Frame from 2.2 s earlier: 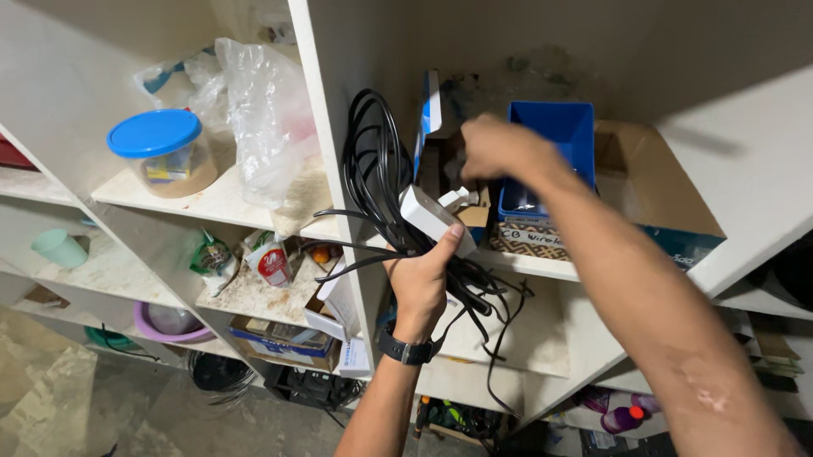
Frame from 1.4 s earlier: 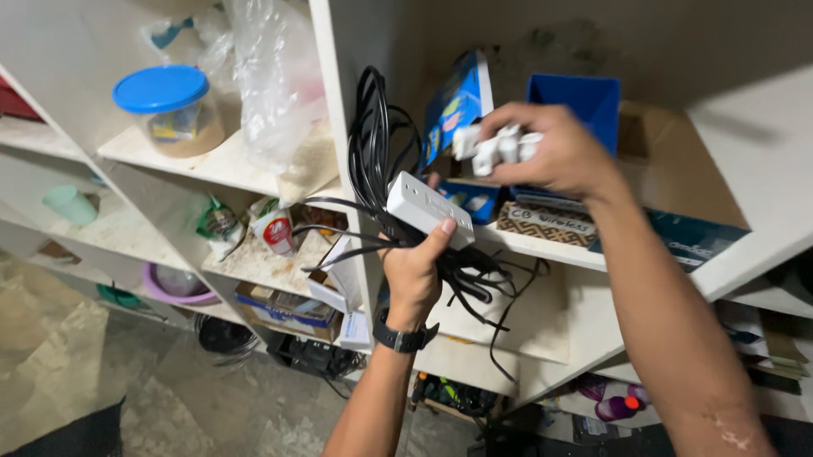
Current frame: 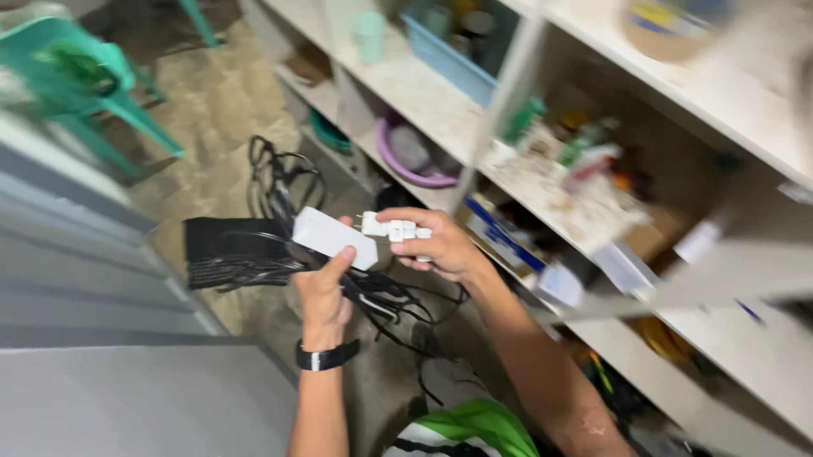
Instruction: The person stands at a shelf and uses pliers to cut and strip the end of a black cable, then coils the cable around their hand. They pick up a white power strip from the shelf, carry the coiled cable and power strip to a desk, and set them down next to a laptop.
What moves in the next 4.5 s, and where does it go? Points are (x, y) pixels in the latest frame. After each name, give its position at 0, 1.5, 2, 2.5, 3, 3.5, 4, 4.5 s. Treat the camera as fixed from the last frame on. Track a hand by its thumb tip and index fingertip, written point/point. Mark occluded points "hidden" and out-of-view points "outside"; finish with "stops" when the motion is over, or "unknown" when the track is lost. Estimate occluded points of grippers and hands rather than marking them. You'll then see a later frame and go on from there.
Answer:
coiled black cable: (305, 248) outside outside outside outside outside outside outside
white power strip: (334, 239) outside outside outside outside outside outside outside
bunch of white plugs: (396, 232) outside outside outside outside outside outside outside
left hand: (351, 251)/(326, 219) outside outside outside outside outside outside outside
right hand: (396, 250)/(379, 222) outside outside outside outside outside outside outside

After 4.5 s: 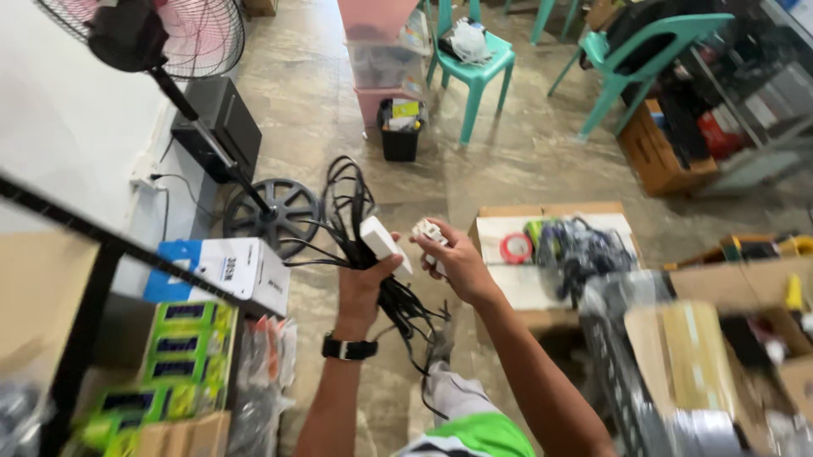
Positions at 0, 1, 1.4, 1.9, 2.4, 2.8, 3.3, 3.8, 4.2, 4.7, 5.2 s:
coiled black cable: (362, 254) (292, 5) outside outside outside outside outside outside outside outside outside
white power strip: (385, 246) outside outside outside outside outside outside outside outside outside outside
bunch of white plugs: (429, 236) outside outside outside outside outside outside outside outside stops
left hand: (398, 260)/(389, 237) outside outside outside outside outside outside outside outside outside outside
right hand: (420, 239)/(416, 228) outside outside outside outside outside outside outside outside outside outside

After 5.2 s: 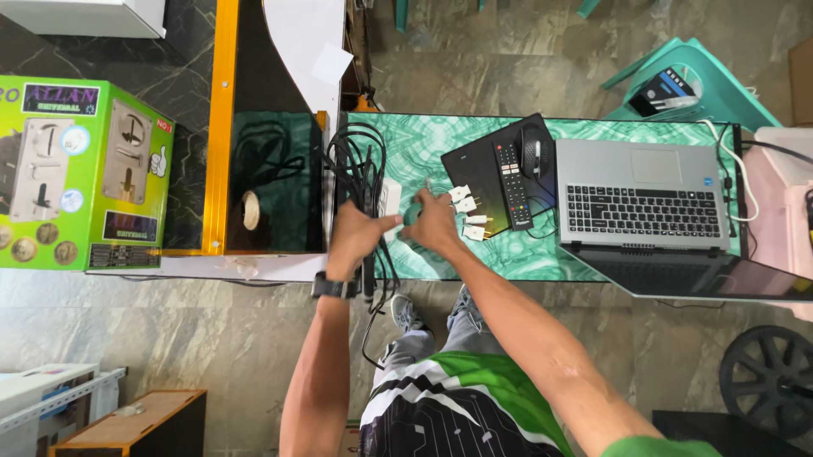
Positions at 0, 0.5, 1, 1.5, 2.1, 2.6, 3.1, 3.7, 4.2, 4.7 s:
coiled black cable: (361, 193) (411, 182) (373, 174) (370, 172) (372, 167) (362, 177) (353, 174) (353, 174) hidden hidden
white power strip: (390, 203) (435, 187) (424, 192) (424, 192) (424, 192) (424, 192) (424, 192) (424, 192) hidden hidden
green tape roll: (413, 216) (506, 221) (494, 206) (476, 178) (464, 174) (474, 179) (474, 179) (474, 179) hidden hidden
thin metal screwdriver: (429, 189) (449, 176) (465, 165) (482, 154) (472, 156) (473, 158) (473, 158) hidden hidden hidden
left hand: (402, 218)/(384, 203) (433, 195)/(419, 181) (387, 163)/(372, 149) (393, 164)/(362, 146) (398, 176)/(347, 135) (382, 179)/(343, 151) (432, 184)/(395, 149) (773, 300)/(786, 277) outside outside
right hand: (400, 233)/(417, 195) (492, 230)/(514, 205) (483, 219)/(499, 190) (463, 194)/(476, 160) (453, 187)/(467, 148) (457, 196)/(479, 162) (475, 220)/(487, 200) (773, 345)/(800, 327) outside outside

